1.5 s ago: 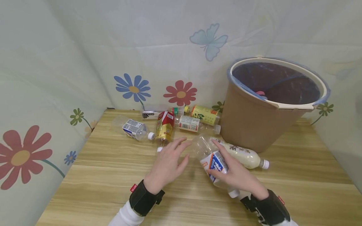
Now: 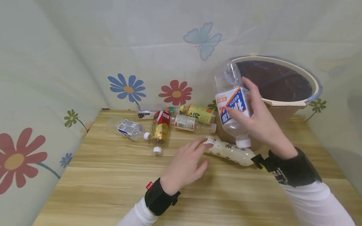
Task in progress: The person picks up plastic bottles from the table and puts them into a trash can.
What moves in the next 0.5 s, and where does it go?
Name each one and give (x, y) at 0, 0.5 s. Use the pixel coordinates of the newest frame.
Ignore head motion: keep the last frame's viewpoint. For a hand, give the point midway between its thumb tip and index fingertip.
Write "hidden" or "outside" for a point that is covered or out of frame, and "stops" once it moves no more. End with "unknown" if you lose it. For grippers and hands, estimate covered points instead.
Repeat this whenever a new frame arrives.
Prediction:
clear bottle with blue, white and orange label: (232, 104) (289, 44)
right hand: (236, 95) (292, 41)

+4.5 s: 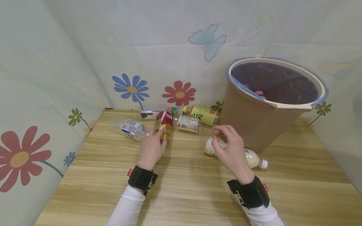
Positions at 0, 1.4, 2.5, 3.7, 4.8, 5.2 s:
bottle with red and gold label: (164, 127) (162, 140) (163, 134) (175, 130) (194, 138) (203, 139)
left hand: (169, 132) (167, 137) (166, 131) (176, 126) (194, 134) (194, 136)
right hand: (215, 132) (214, 133) (211, 134) (211, 133) (208, 129) (208, 130)

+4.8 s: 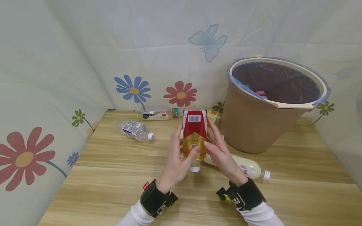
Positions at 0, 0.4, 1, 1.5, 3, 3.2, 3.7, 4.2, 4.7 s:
bottle with red and gold label: (195, 137) (204, 138) (205, 138) (208, 136) (243, 81) (260, 68) (283, 58) (265, 66) (274, 79)
cream milk tea bottle: (240, 166) (240, 166) (240, 166) (240, 166) (231, 200) stops
clear bottle with white and red label: (192, 135) (192, 135) (192, 135) (192, 135) (198, 165) stops
left hand: (195, 134) (195, 136) (190, 134) (189, 134) (215, 181) stops
right hand: (208, 129) (209, 130) (210, 129) (215, 126) (250, 74) (269, 59) (287, 50) (273, 62) (263, 68)

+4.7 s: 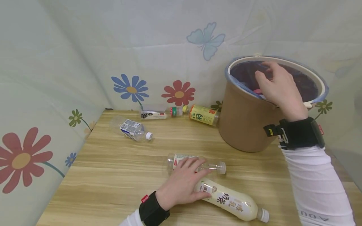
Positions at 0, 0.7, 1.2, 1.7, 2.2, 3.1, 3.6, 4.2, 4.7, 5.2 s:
bottle with red and gold label: (271, 78) (286, 100) stops
cream milk tea bottle: (227, 200) (223, 193) (209, 168) (204, 161) (200, 161) (199, 161) (199, 162) (201, 147) (212, 138) (217, 135)
clear bottle with white and red label: (196, 164) (192, 160) (179, 148) (177, 140) (176, 141) (177, 141) (177, 141) (180, 146) (183, 151) (186, 159)
left hand: (214, 180) (208, 178) (195, 157) (191, 149) (188, 148) unknown
right hand: (261, 67) (245, 91) (227, 121) (218, 135) (201, 149) (203, 160) (202, 161) (204, 148) (216, 132) (225, 129)

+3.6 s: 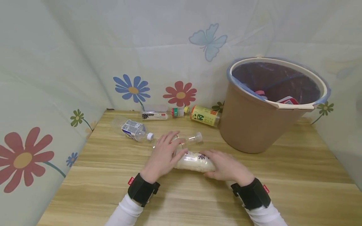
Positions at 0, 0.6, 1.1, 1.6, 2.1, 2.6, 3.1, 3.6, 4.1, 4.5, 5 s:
cream milk tea bottle: (200, 163) (203, 148) (213, 138) (219, 136) (216, 120) (234, 79) (275, 52) (272, 57) (259, 78) (265, 85) (272, 93)
clear bottle with white and red label: (179, 141) (182, 147) (185, 151) (187, 160) (187, 160) (186, 160) (186, 159) stops
left hand: (189, 143) (187, 134) (192, 144) (192, 155) stops
right hand: (204, 161) (205, 149) (217, 133) (226, 130) (223, 114) (243, 72) (275, 52) (269, 62) (260, 71) (256, 73) (236, 110)

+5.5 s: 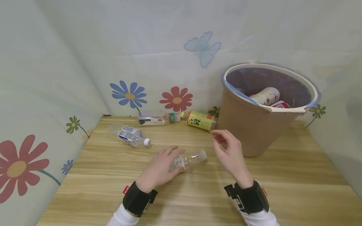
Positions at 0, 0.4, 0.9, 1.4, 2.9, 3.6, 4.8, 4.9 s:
clear bottle with white and red label: (182, 162) (180, 161) (180, 161) (180, 162) (180, 163) (180, 155) (179, 137) (179, 137)
left hand: (186, 158) (186, 157) (185, 157) (185, 158) (185, 161) (184, 152) (180, 137) (181, 137)
right hand: (214, 135) (212, 137) (211, 138) (210, 138) (209, 137) (213, 134) (195, 139) (193, 139)

